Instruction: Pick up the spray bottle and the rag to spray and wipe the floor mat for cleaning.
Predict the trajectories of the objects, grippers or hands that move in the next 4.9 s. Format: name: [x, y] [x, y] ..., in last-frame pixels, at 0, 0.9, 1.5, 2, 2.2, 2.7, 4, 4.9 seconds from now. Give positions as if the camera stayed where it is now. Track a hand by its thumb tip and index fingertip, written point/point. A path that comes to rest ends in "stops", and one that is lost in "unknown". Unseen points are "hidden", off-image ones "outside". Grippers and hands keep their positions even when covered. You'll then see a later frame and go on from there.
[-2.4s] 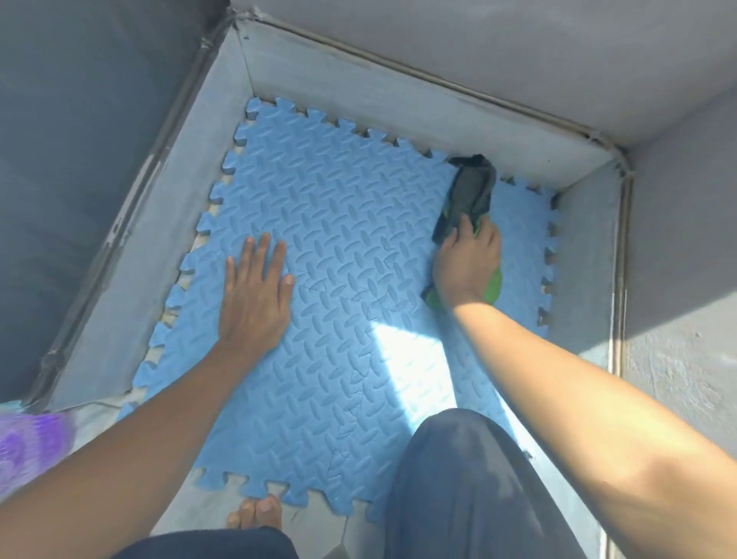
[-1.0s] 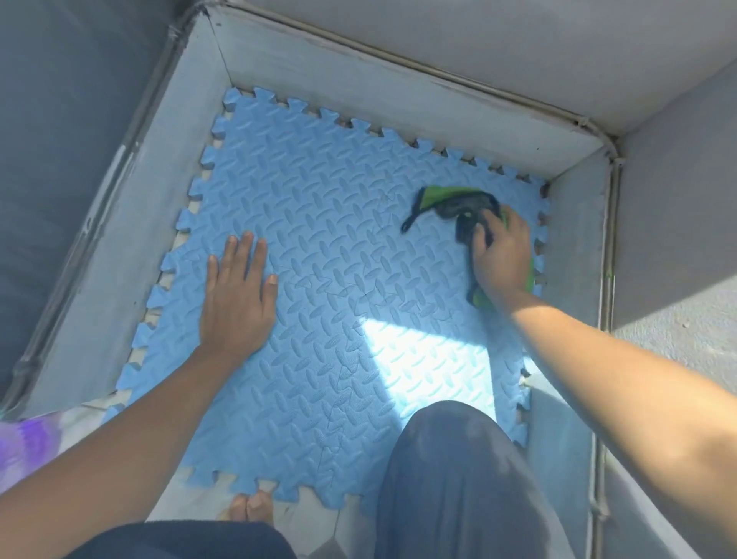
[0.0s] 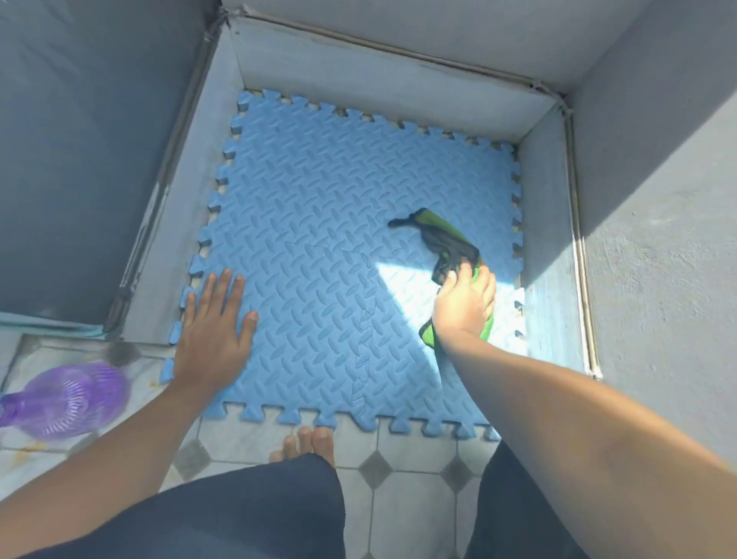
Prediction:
green and gray rag: [455, 271] [502, 321] [373, 323] [371, 299] [380, 313] [382, 260] [482, 170] [292, 277]
left hand: [249, 314]/[234, 278] [248, 314]/[234, 280] [242, 316]/[232, 281] [244, 315]/[232, 282] [244, 316]/[231, 283] [247, 316]/[233, 282] [292, 210]/[268, 179] [228, 291]/[191, 266]
right hand: [453, 279]/[465, 266] [498, 324]/[516, 313] [388, 333]/[375, 313] [355, 323]/[354, 298] [391, 328]/[386, 305] [362, 271]/[364, 253] [474, 170]/[487, 164] [295, 290]/[282, 272]

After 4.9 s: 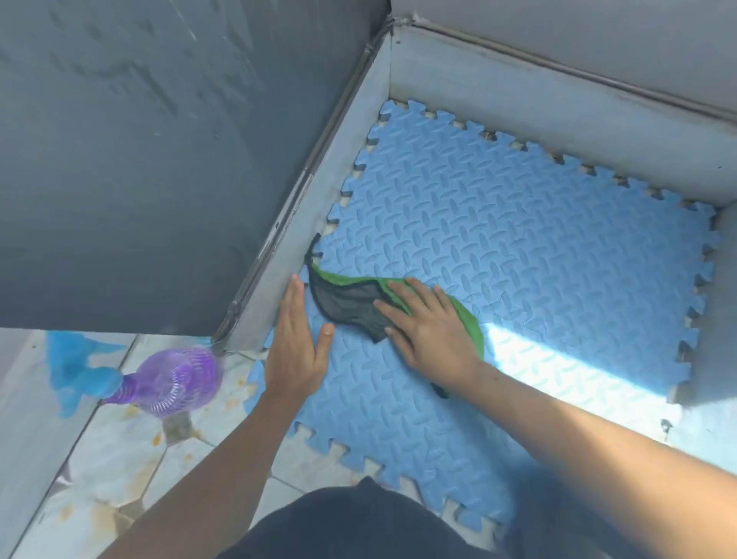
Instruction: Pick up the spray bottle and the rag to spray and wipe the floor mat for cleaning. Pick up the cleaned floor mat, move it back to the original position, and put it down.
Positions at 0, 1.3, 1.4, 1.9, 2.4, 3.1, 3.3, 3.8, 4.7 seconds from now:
blue foam floor mat: [495, 300] [495, 300] [495, 300] [495, 300] [495, 300] [495, 300] [495, 300] [495, 300] outside
green and gray rag: [389, 309] [627, 229] [594, 237] [427, 299] [293, 363] [147, 378] [171, 367] stops
purple spray bottle with blue trigger: [175, 401] [175, 401] [175, 401] [175, 401] [148, 380] [72, 422] [80, 414] stops
left hand: [326, 317]/[298, 281] [453, 235]/[436, 195] [454, 232]/[437, 195] [384, 330]/[375, 297] [201, 396]/[134, 390] [91, 441]/[23, 453] [182, 416]/[168, 415] [299, 371]/[269, 383] unknown
right hand: [390, 329]/[382, 305] [618, 232]/[630, 219] [577, 243]/[587, 230] [411, 321]/[409, 304] [261, 393]/[258, 375] [110, 389]/[99, 346] [206, 375]/[174, 362] [398, 295]/[382, 298] unknown

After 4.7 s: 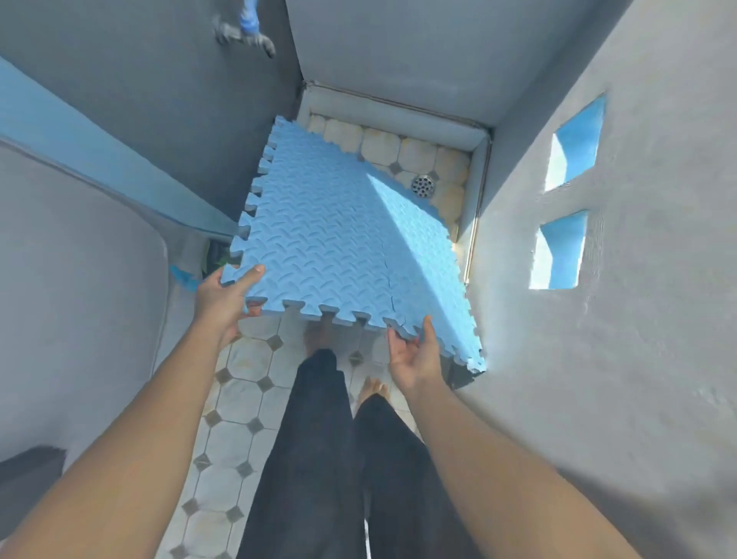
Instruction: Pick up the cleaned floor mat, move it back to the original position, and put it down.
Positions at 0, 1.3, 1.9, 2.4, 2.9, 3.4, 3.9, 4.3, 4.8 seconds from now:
blue foam floor mat: [351, 244] outside outside outside outside outside outside outside outside
left hand: [266, 268]/[257, 264] outside outside outside outside outside outside outside outside
right hand: [423, 315]/[407, 318] outside outside outside outside outside outside outside outside

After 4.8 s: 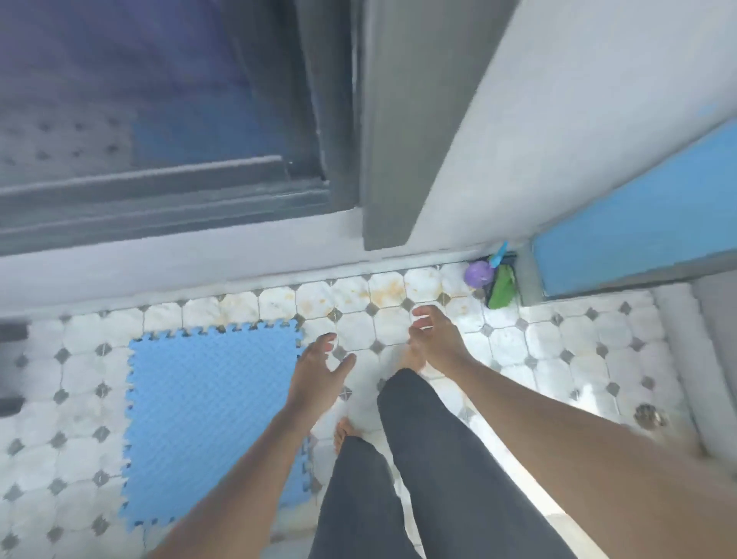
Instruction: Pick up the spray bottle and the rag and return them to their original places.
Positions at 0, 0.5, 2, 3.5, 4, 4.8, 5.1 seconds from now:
green and gray rag: [501, 285] [501, 285] [514, 293] outside outside outside outside
purple spray bottle with blue trigger: [483, 270] [483, 270] [491, 283] outside outside outside outside
left hand: [353, 355]/[337, 338] [551, 300]/[530, 288] [501, 273]/[495, 274] outside outside outside outside
right hand: [413, 331]/[410, 318] [578, 328]/[574, 322] [513, 299]/[518, 302] outside unknown

